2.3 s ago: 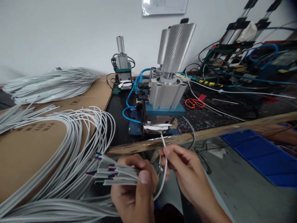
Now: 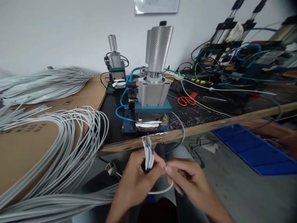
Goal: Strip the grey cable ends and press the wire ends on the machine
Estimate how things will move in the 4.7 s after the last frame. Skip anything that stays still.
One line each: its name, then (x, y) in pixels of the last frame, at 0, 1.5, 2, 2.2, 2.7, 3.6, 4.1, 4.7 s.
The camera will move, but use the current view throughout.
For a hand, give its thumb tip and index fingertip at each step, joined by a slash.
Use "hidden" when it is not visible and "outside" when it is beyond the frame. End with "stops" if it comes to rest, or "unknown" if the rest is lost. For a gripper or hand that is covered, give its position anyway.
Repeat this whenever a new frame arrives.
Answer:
bundle of grey cables: (149, 159) (140, 157) (139, 158) (138, 158) (141, 154) (141, 156) (139, 150) (128, 176)
grey cable: (172, 184) (158, 174) (156, 176) (155, 175) (157, 173) (154, 171) (154, 168) (150, 146)
left hand: (163, 167)/(163, 174) (154, 153)/(155, 154) (151, 151)/(151, 155) (150, 149)/(150, 154) (153, 148)/(154, 150) (154, 148)/(154, 154) (151, 144)/(150, 146) (148, 162)/(150, 167)
right hand: (163, 169)/(169, 190) (154, 156)/(150, 170) (154, 158)/(146, 167) (152, 159)/(145, 166) (154, 157)/(148, 167) (154, 156)/(148, 163) (153, 154)/(148, 163) (151, 130)/(148, 135)

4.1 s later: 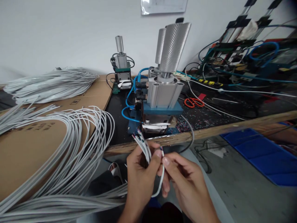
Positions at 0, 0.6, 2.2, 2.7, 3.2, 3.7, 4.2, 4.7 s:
bundle of grey cables: (147, 152) (137, 181) hidden hidden (124, 203) (157, 151) (151, 151) (160, 162)
grey cable: (163, 172) (158, 149) (154, 147) (154, 148) (167, 161) hidden hidden hidden
grey cable: hidden hidden hidden hidden hidden hidden (180, 167) (173, 192)
left hand: (159, 147)/(158, 148) (159, 166)/(161, 172) unknown
right hand: (162, 157)/(156, 166) (160, 131)/(156, 137) (155, 126)/(156, 132) (158, 127)/(155, 130) (167, 145)/(161, 151) (175, 181)/(178, 197) (183, 157)/(174, 159) (175, 172)/(174, 189)

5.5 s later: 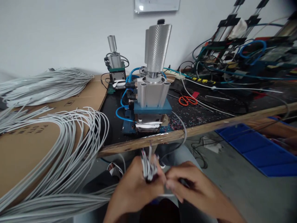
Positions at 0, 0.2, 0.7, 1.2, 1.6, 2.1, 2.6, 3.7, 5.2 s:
bundle of grey cables: (148, 168) (141, 161) (137, 160) (138, 159) (138, 157) (126, 151) (119, 151) (111, 178) (113, 174)
grey cable: (167, 195) (167, 186) (162, 184) (161, 183) (161, 182) (159, 164) (155, 148) (153, 148) (157, 151)
left hand: (163, 181)/(162, 184) (156, 154)/(156, 162) (149, 152)/(149, 158) (150, 151)/(152, 159) (152, 149)/(152, 152) (138, 142)/(141, 143) (133, 141)/(136, 140) (133, 169)/(137, 167) (131, 173)/(139, 166)
right hand: (162, 180)/(172, 201) (159, 159)/(154, 175) (154, 159)/(150, 175) (154, 158)/(149, 171) (151, 156)/(149, 174) (164, 160)/(151, 156) (159, 144)/(151, 137) (157, 137)/(149, 132) (160, 147)/(152, 140)

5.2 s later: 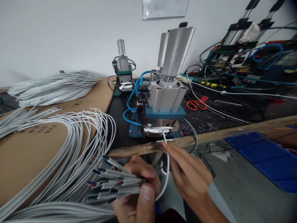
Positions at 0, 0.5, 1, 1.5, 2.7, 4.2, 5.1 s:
bundle of grey cables: (126, 184) (155, 156) (169, 164) (165, 174) (151, 167) (115, 161) (115, 185)
grey cable: (168, 158) (173, 197) hidden hidden hidden hidden hidden
grey cable: hidden hidden (179, 161) (179, 174) (169, 169) (166, 168) (160, 153)
left hand: (146, 184)/(155, 176) (165, 156)/(166, 166) (181, 168)/(180, 174) (179, 171)/(179, 176) (169, 160)/(166, 170) (135, 147)/(133, 150) (136, 171)/(133, 172)
right hand: (170, 153)/(162, 146) (186, 193)/(172, 187) (180, 164)/(172, 165) (179, 177)/(178, 196) (168, 172)/(164, 187) (168, 164)/(159, 158) (165, 143)/(159, 135)

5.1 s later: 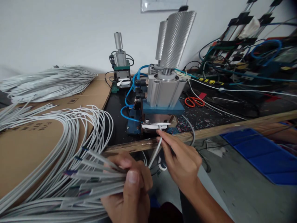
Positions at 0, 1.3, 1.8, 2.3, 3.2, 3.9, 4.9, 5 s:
bundle of grey cables: (110, 181) hidden (94, 209) (114, 186) (168, 158) (153, 157) (162, 186) (157, 167)
grey cable: (157, 149) (158, 152) (159, 152) (171, 160) hidden hidden hidden hidden
grey cable: hidden hidden hidden hidden (176, 153) (173, 161) (176, 196) (175, 182)
right hand: (163, 139)/(156, 131) (164, 138)/(157, 128) (163, 138)/(157, 131) (172, 156)/(164, 149) (178, 154)/(170, 151) (170, 164)/(168, 176) (175, 202)/(177, 217) (173, 180)/(176, 197)

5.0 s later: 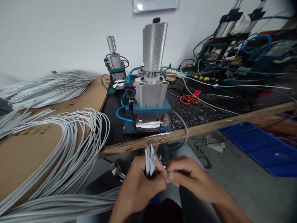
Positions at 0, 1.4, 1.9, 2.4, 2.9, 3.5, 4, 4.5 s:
bundle of grey cables: (150, 164) (137, 160) (138, 157) (136, 150) (120, 161) (116, 172) (115, 174) (116, 172)
grey cable: (167, 177) (155, 156) (155, 156) (154, 165) (153, 149) (149, 145) stops
left hand: (164, 178)/(164, 181) (152, 152)/(151, 158) (152, 152)/(154, 155) (146, 145)/(150, 148) (135, 152)/(138, 146) (136, 166)/(138, 160) (139, 168)/(142, 162) (137, 167)/(141, 163)
right hand: (163, 175)/(168, 191) (155, 157)/(150, 174) (155, 155)/(153, 175) (162, 166)/(149, 164) (158, 144)/(149, 137) (157, 136)/(148, 129) stops

